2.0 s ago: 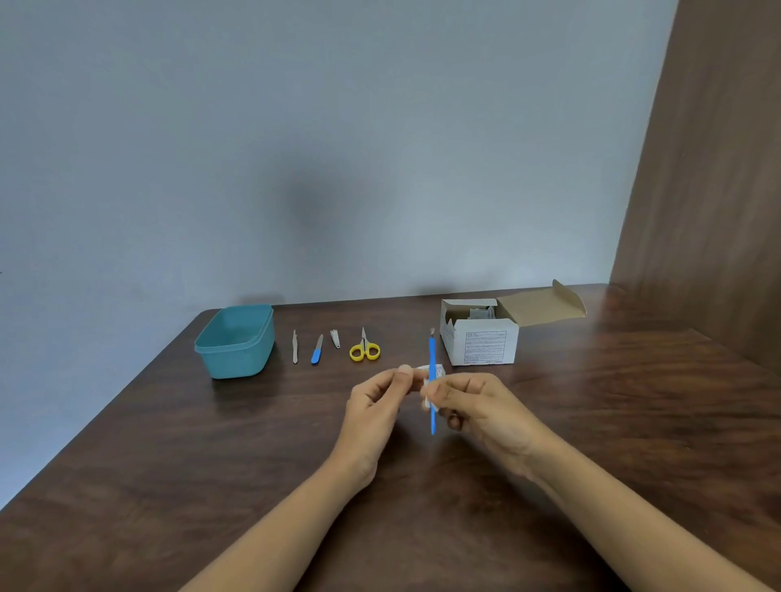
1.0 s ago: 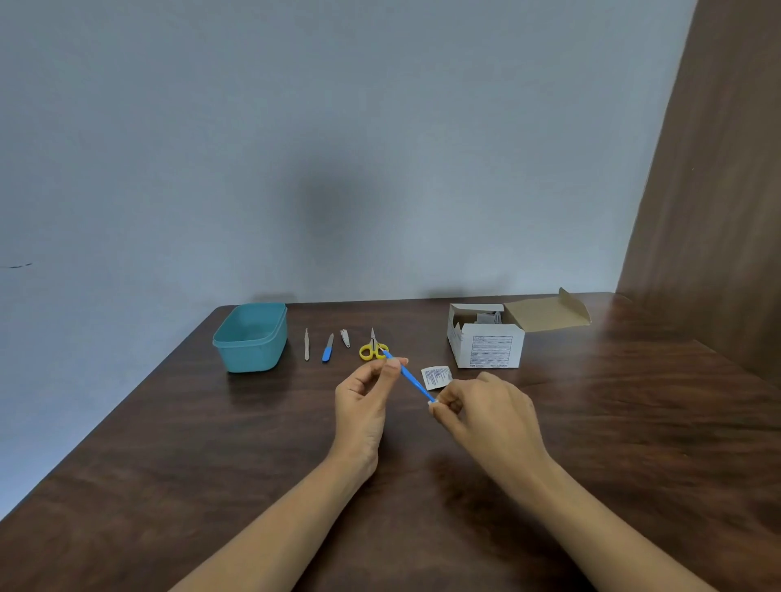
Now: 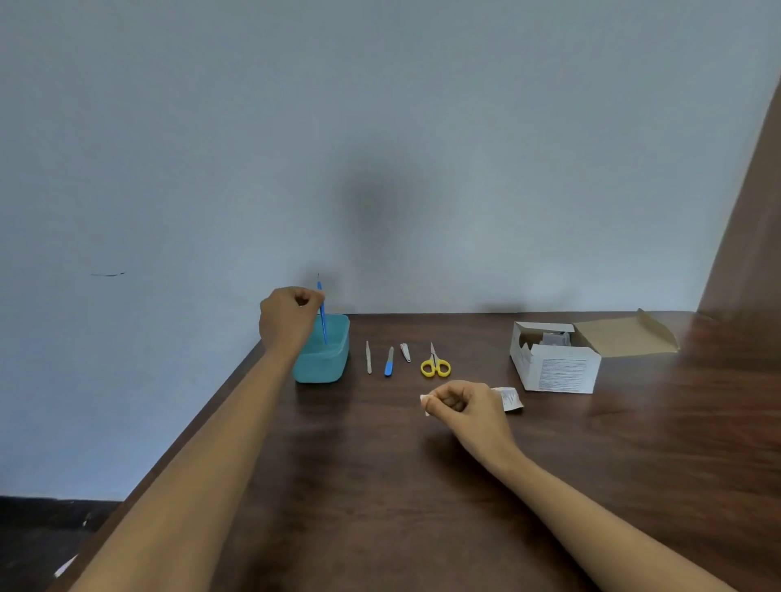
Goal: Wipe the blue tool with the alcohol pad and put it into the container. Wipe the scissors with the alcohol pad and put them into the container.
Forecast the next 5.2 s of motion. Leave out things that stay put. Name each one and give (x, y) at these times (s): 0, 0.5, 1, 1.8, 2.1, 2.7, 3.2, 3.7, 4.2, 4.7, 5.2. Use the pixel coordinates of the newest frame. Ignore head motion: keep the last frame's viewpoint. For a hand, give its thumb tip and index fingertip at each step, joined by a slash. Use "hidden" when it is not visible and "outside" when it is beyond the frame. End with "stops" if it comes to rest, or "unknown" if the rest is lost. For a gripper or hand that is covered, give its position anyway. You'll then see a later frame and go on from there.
long thin blue tool: (322, 311) (332, 345) hidden hidden hidden hidden hidden hidden hidden hidden hidden
yellow-handled scissors: (434, 361) (434, 361) (434, 361) hidden hidden (431, 309) (466, 379) (468, 386) (442, 406) (450, 398) (453, 388)
small white alcohol pad: (425, 403) (419, 395) (418, 396) (421, 403) (422, 406) (442, 387) (471, 416) (481, 411) (478, 437) (472, 432) (501, 397)
left hand: (320, 290)/(323, 300) (331, 330)/(321, 327) (321, 329)/(325, 328) (456, 363)/(441, 357) (450, 358)/(441, 357) (415, 305)/(423, 310) (441, 390)/(456, 391) (446, 401)/(460, 397) (389, 379)/(406, 381) (469, 407)/(484, 412) (466, 410)/(472, 419)
right hand: (421, 397)/(423, 406) (416, 388)/(418, 397) (415, 388)/(418, 397) (416, 395)/(417, 402) (416, 398)/(419, 404) (439, 382)/(438, 389) (474, 415)/(467, 413) (483, 408)/(473, 403) (471, 435)/(477, 444) (472, 425)/(460, 427) (503, 396)/(500, 389)

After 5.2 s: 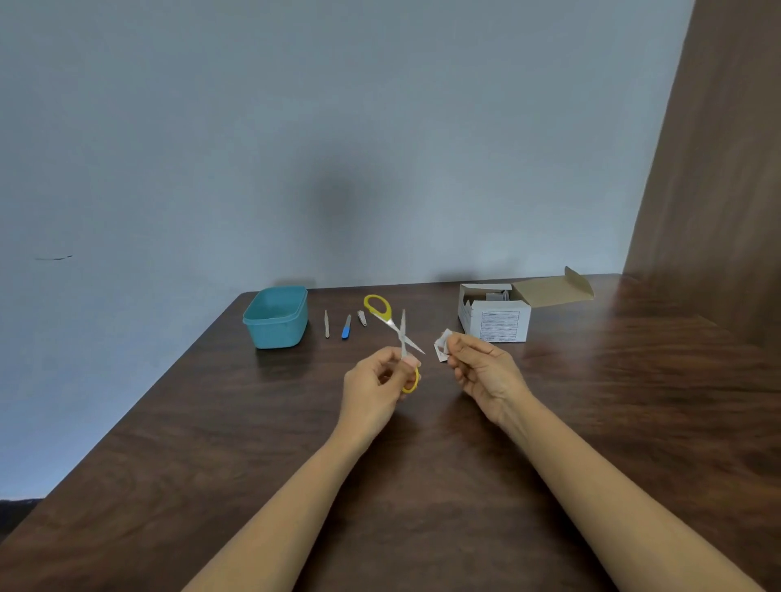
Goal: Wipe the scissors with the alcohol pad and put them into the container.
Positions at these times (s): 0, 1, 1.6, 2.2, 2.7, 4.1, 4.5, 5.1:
yellow-handled scissors: (400, 338) (427, 351) (431, 353) (440, 353) (438, 355) (433, 346) (430, 345) (413, 329)
small white alcohol pad: (443, 343) (427, 349) (435, 348) (444, 343) (443, 340) (432, 371) (427, 380) (430, 393)
left hand: (411, 355)/(417, 363) (426, 371)/(427, 384) (429, 373)/(427, 389) (438, 373)/(435, 392) (437, 377)/(432, 397) (417, 364)/(417, 378) (411, 364)/(414, 374) (401, 350)/(403, 365)
right hand: (444, 341)/(442, 336) (425, 348)/(425, 350) (432, 339)/(427, 351) (445, 327)/(437, 348) (439, 334)/(436, 347) (431, 366)/(431, 374) (422, 375)/(427, 383) (426, 391)/(432, 394)

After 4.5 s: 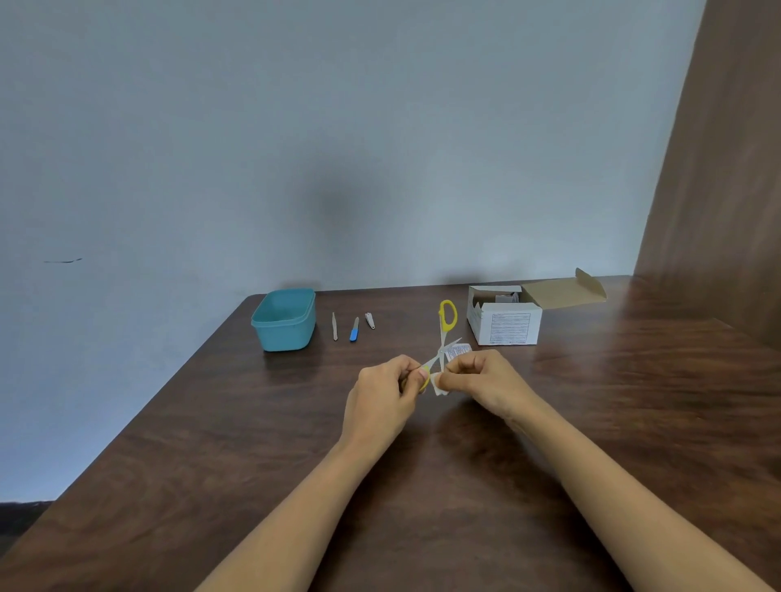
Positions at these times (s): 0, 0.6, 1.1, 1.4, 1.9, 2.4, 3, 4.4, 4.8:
yellow-handled scissors: (441, 348) (423, 332) (446, 344) (450, 348) (448, 344) (447, 348) (457, 368) (425, 362) (414, 357)
small white alcohol pad: (438, 383) (441, 397) (445, 352) (457, 342) (491, 321) (481, 328) (469, 331) (438, 374) (437, 381)
left hand: (422, 367)/(424, 378) (412, 352)/(413, 368) (431, 365)/(432, 380) (438, 369)/(438, 383) (428, 363)/(429, 377) (421, 359)/(425, 366) (427, 372)/(436, 377) (411, 353)/(412, 349) (400, 345)/(401, 341)
right hand: (433, 378)/(437, 387) (436, 394)/(443, 398) (444, 354)/(446, 352) (455, 339)/(455, 341) (485, 318)/(487, 324) (476, 327)/(478, 327) (469, 332)/(467, 333) (434, 372)/(438, 374) (432, 379)/(438, 383)

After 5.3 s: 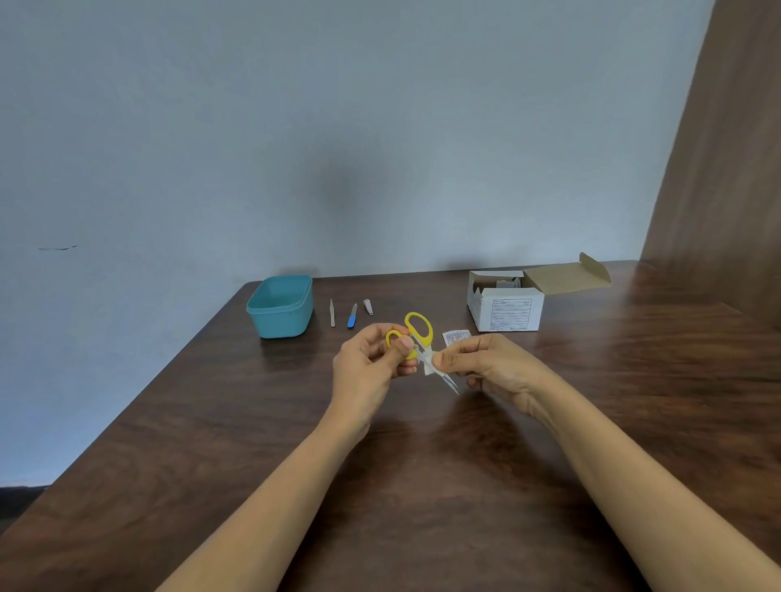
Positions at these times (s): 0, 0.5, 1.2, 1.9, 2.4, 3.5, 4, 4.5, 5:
yellow-handled scissors: (423, 352) (423, 351) (423, 351) (435, 357) (427, 341) (397, 327) (401, 299) (405, 308) (413, 308)
small white alcohol pad: (430, 363) (427, 356) (428, 357) (438, 338) (465, 311) (444, 344) (432, 344) (423, 356) (425, 356)
left hand: (408, 339)/(410, 334) (409, 341)/(411, 337) (408, 340)/(411, 339) (419, 347)/(424, 350) (393, 327)/(395, 330) (355, 302)/(355, 294) (418, 342)/(426, 343) (412, 340)/(421, 350) (410, 340)/(425, 354)
right hand: (425, 361)/(428, 365) (425, 349)/(424, 358) (426, 352)/(421, 360) (434, 330)/(419, 341) (466, 303)/(461, 317) (441, 334)/(437, 354) (433, 331)/(423, 348) (425, 347)/(423, 352) (424, 349)/(422, 354)

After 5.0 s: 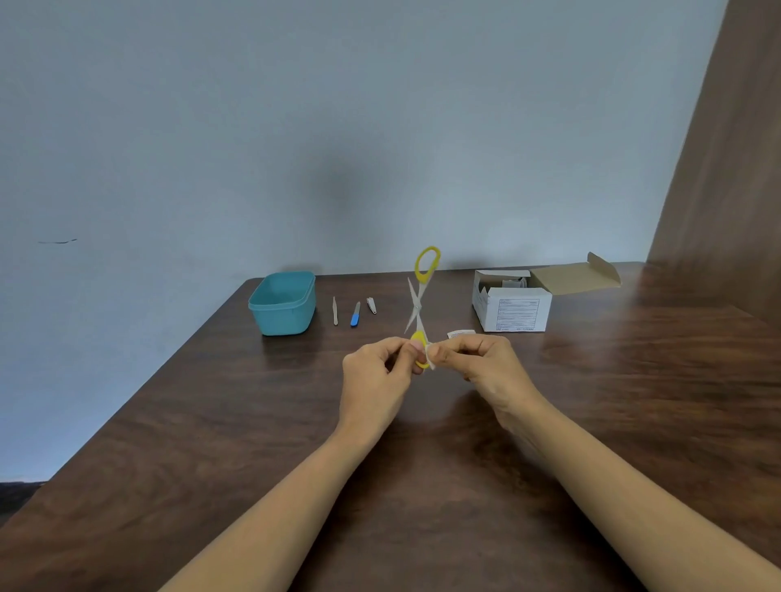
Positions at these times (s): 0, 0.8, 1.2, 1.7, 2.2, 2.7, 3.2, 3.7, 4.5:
yellow-handled scissors: (419, 306) (424, 315) (450, 329) (437, 322) (457, 338) (454, 339) (449, 341) (459, 348) (460, 345)
small white alcohol pad: (430, 355) (427, 363) (444, 333) (430, 351) (459, 325) (451, 329) (446, 333) (479, 317) (482, 317)
left hand: (415, 338)/(430, 354) (416, 345)/(427, 363) (443, 360)/(448, 383) (426, 355)/(431, 375) (447, 366)/(444, 394) (442, 364)/(437, 390) (440, 367)/(433, 388) (445, 373)/(438, 395) (444, 372)/(437, 392)
right hand: (429, 348)/(427, 353) (423, 356)/(425, 363) (444, 328)/(442, 334) (433, 347)/(430, 351) (460, 316)/(455, 324) (451, 325)/(449, 332) (448, 332)/(444, 336) (477, 316)/(473, 321) (482, 316)/(478, 320)

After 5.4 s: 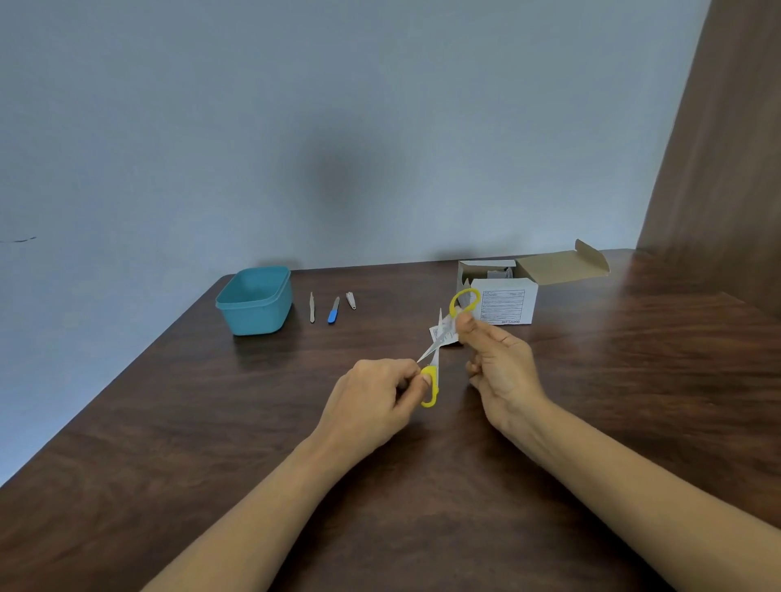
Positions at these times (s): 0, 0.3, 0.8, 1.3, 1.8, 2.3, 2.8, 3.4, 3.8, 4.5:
yellow-handled scissors: (442, 344) (437, 342) (437, 343) (442, 343) (436, 332) (393, 326) (403, 340) (429, 351) (435, 358) (435, 360)
small white alcohol pad: (453, 321) (434, 332) (434, 335) (473, 300) (473, 296) (427, 341) (420, 362) (426, 340) (430, 337) (432, 332)
left hand: (426, 372)/(418, 397) (423, 372)/(416, 395) (423, 373)/(414, 398) (430, 372)/(422, 404) (414, 360)/(412, 387) (382, 346)/(394, 371) (392, 348)/(392, 379) (414, 357)/(406, 380) (423, 367)/(415, 388) (420, 366)/(410, 388)
right hand: (456, 312)/(451, 321) (435, 330)/(430, 337) (435, 329)/(432, 339) (477, 296)/(469, 301) (470, 295)/(472, 305) (425, 341)/(418, 355) (418, 358)/(414, 363) (425, 334)/(421, 343) (430, 331)/(424, 341) (434, 326)/(425, 335)

